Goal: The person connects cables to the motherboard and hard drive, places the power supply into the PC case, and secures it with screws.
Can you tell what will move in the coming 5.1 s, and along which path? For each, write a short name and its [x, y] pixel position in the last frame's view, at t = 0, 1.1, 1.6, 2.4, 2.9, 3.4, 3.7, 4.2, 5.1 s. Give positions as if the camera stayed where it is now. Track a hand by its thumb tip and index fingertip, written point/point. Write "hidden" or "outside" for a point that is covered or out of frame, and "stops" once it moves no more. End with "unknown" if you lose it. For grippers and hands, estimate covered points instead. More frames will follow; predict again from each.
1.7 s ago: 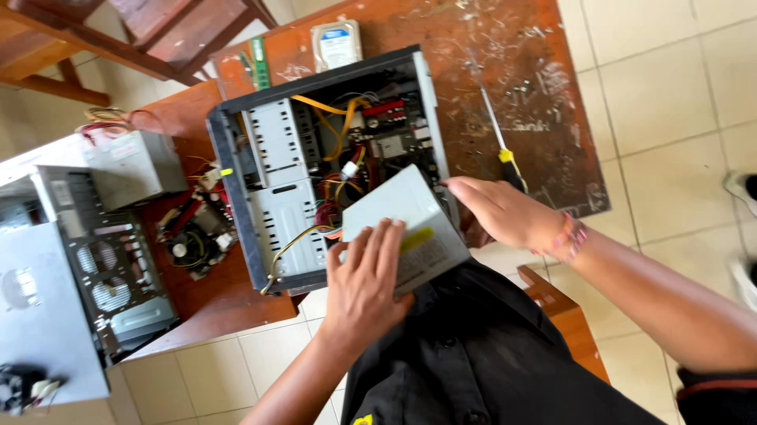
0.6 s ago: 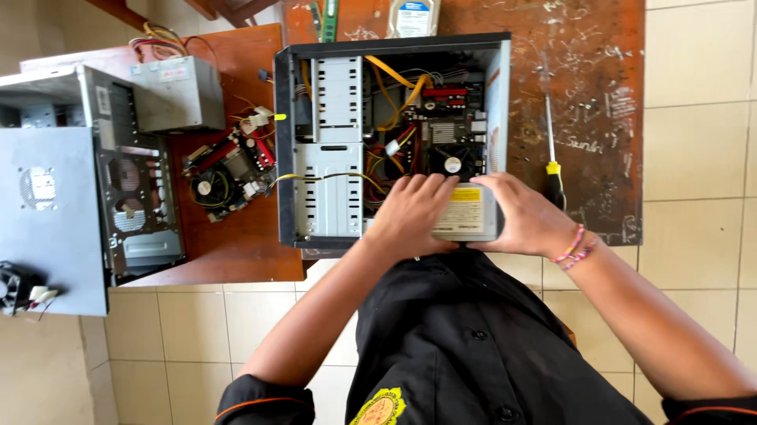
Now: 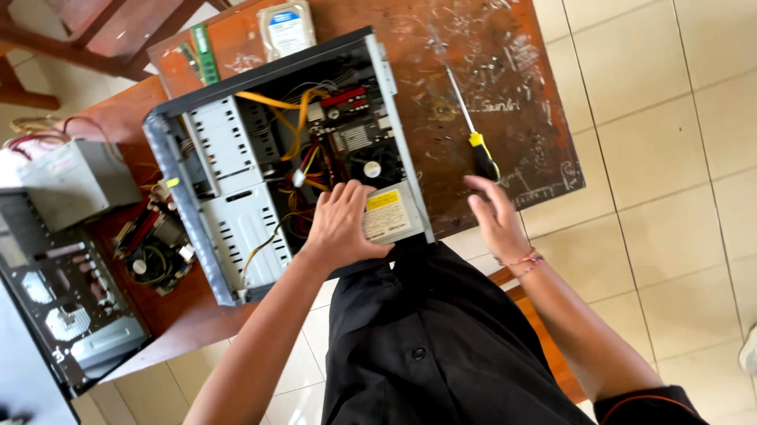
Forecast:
grey power supply with yellow label: [386, 216] [397, 217] [402, 215] [380, 217] [361, 227] [339, 236] [325, 237] [333, 230] [335, 229]
multicoloured power cable with white and black connectors: [299, 177] [299, 177] [299, 177] [299, 177] [299, 177] [298, 177] [277, 167] [295, 130] [297, 134]
left hand: [386, 250]/[373, 196] [371, 224]/[344, 217] [375, 222]/[345, 216] [387, 276]/[340, 225] [392, 267]/[341, 227] [364, 248]/[335, 224] [347, 252]/[331, 225] [352, 255]/[332, 227] [355, 261]/[326, 212]
right hand: [471, 198]/[464, 177] [444, 220]/[423, 205] [473, 239]/[461, 230] [470, 240]/[456, 230] [422, 199]/[420, 197] [315, 210]/[314, 199] [294, 201]/[299, 199] [309, 127]/[316, 130] [329, 161]/[319, 161]

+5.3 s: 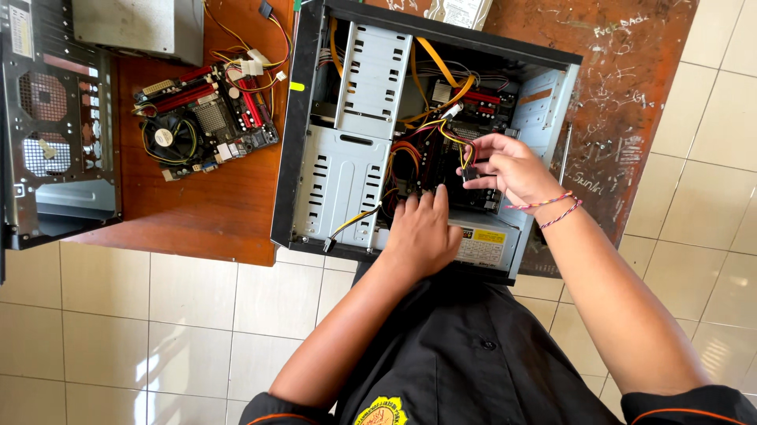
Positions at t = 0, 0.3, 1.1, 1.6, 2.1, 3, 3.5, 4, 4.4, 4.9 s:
yellow and black power cable with small plug: [352, 220] [352, 220] [352, 220] [352, 220] [352, 220] [393, 182] [364, 174] [408, 208] [422, 214] [495, 172]
multicoloured power cable with white and black connectors: [451, 117] [445, 118] [444, 115] [448, 113] [450, 117] [433, 152] [436, 157] [433, 152] [435, 143] [435, 143]
left hand: [450, 229]/[438, 188] [463, 208]/[414, 196] [465, 144]/[458, 137] [444, 161]/[463, 139] [336, 208]/[354, 200] [403, 184]/[400, 170] [356, 178]/[358, 164] [399, 237]/[412, 215] [448, 255]/[451, 233] [455, 189]/[479, 157]
right hand: [485, 170]/[467, 149] [493, 164]/[478, 142] [509, 142]/[487, 114] [485, 133]/[479, 109] [506, 111]/[502, 99] [415, 198]/[398, 188] [427, 199]/[415, 192] [459, 168]/[437, 149] [492, 180]/[466, 174] [527, 181]/[523, 161]

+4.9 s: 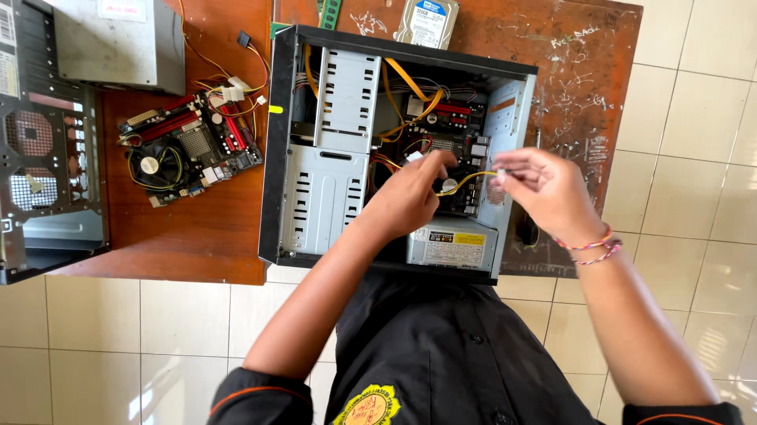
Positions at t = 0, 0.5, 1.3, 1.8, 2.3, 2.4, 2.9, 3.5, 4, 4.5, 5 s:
yellow and black power cable with small plug: [471, 177] [458, 181] [445, 183] [445, 182] [449, 182] [449, 182] [450, 179] [457, 180] [464, 180] [487, 179] [472, 183]
left hand: [433, 196]/[453, 164] [403, 204]/[403, 205] [432, 182]/[430, 192] [436, 179]/[430, 190] [440, 179]/[436, 185] [438, 179]/[435, 185] [437, 180]/[433, 185] [439, 179]/[432, 187] [464, 182]/[459, 175] [490, 187]/[493, 179] [475, 185]/[482, 179]
right hand: [498, 183]/[494, 164] [489, 176]/[485, 175] [468, 175]/[470, 177] [470, 170]/[470, 181] [474, 175]/[471, 181] [475, 173]/[471, 178] [477, 174]/[471, 179] [483, 172]/[483, 174] [484, 174]/[484, 180] [593, 217]/[584, 213] [560, 236]/[553, 231]

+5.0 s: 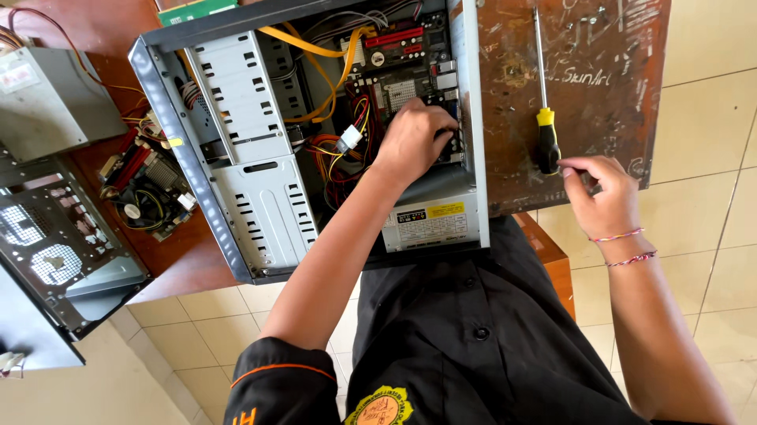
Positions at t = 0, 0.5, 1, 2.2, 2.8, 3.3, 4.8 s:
yellow and black power cable with small plug: [444, 133] [369, 169] [384, 161] [405, 146] stops
left hand: [448, 135]/[454, 125] [425, 129]/[454, 103] [431, 124]/[456, 102] [398, 228]/[346, 186] [394, 234]/[375, 204] [448, 273]/[379, 206] [436, 260]/[377, 181]
right hand: [572, 171]/[560, 167] [575, 181]/[570, 165] [569, 188]/[565, 168] [402, 215]/[391, 161] [526, 196]/[518, 171] [469, 262]/[488, 209] [597, 21]/[595, 12]

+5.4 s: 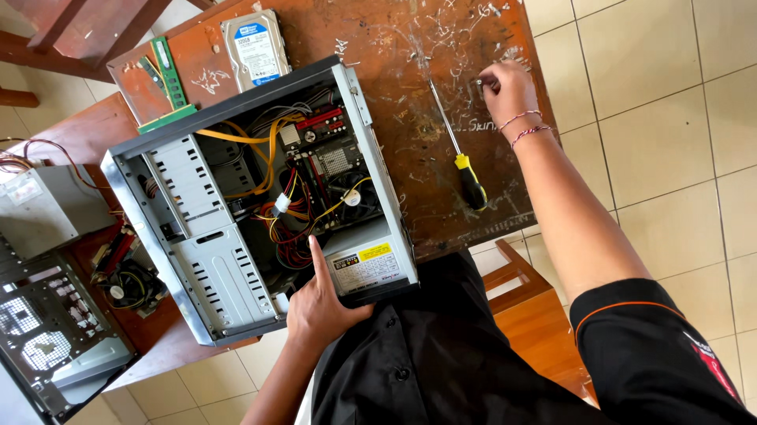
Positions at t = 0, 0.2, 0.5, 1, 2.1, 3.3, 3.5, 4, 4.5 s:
grey power supply with yellow label: [362, 262] [362, 264] [361, 263] [366, 265] [370, 262] [375, 251] [366, 254] [365, 255] [354, 264]
small metal screw: [479, 81] [475, 82] [472, 98] [480, 111] [409, 237] [430, 231] [439, 231] [425, 256] [426, 266]
left hand: [371, 305]/[308, 238] [372, 306]/[309, 237] [372, 307]/[310, 238] [373, 307]/[311, 240] [381, 304]/[329, 247] [391, 267]/[335, 245] [382, 270]/[332, 249] [377, 267]/[326, 239] [356, 273]/[324, 254]
right hand: [484, 86]/[479, 80] [476, 84]/[475, 76] [474, 102]/[471, 94] [478, 120]/[476, 115] [412, 238]/[416, 222] [430, 234]/[438, 221] [441, 232]/[448, 222] [428, 256]/[408, 233] [428, 266]/[411, 234]

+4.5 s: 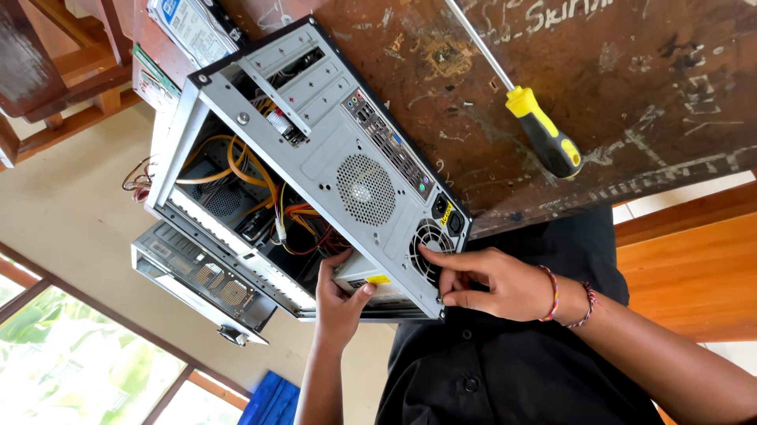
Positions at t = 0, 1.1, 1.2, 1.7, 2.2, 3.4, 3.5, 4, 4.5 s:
small metal screw: [441, 300] [438, 301] [436, 304] [484, 250] [444, 264] [445, 260] [445, 264] [449, 260] [453, 234]
left hand: [373, 289]/[349, 254] [352, 250]/[370, 252] [351, 251]/[369, 255] [339, 266]/[328, 244] [369, 278]/[347, 252] [370, 279]/[365, 252] [367, 280]/[366, 261] [365, 280]/[341, 251] [362, 285]/[349, 240]
right hand: [448, 297]/[421, 251] [443, 304]/[420, 250] [443, 304]/[421, 251] [485, 255]/[468, 222] [448, 264]/[436, 208] [450, 264]/[442, 206] [450, 266]/[441, 208] [452, 263]/[442, 208] [453, 234]/[454, 186]

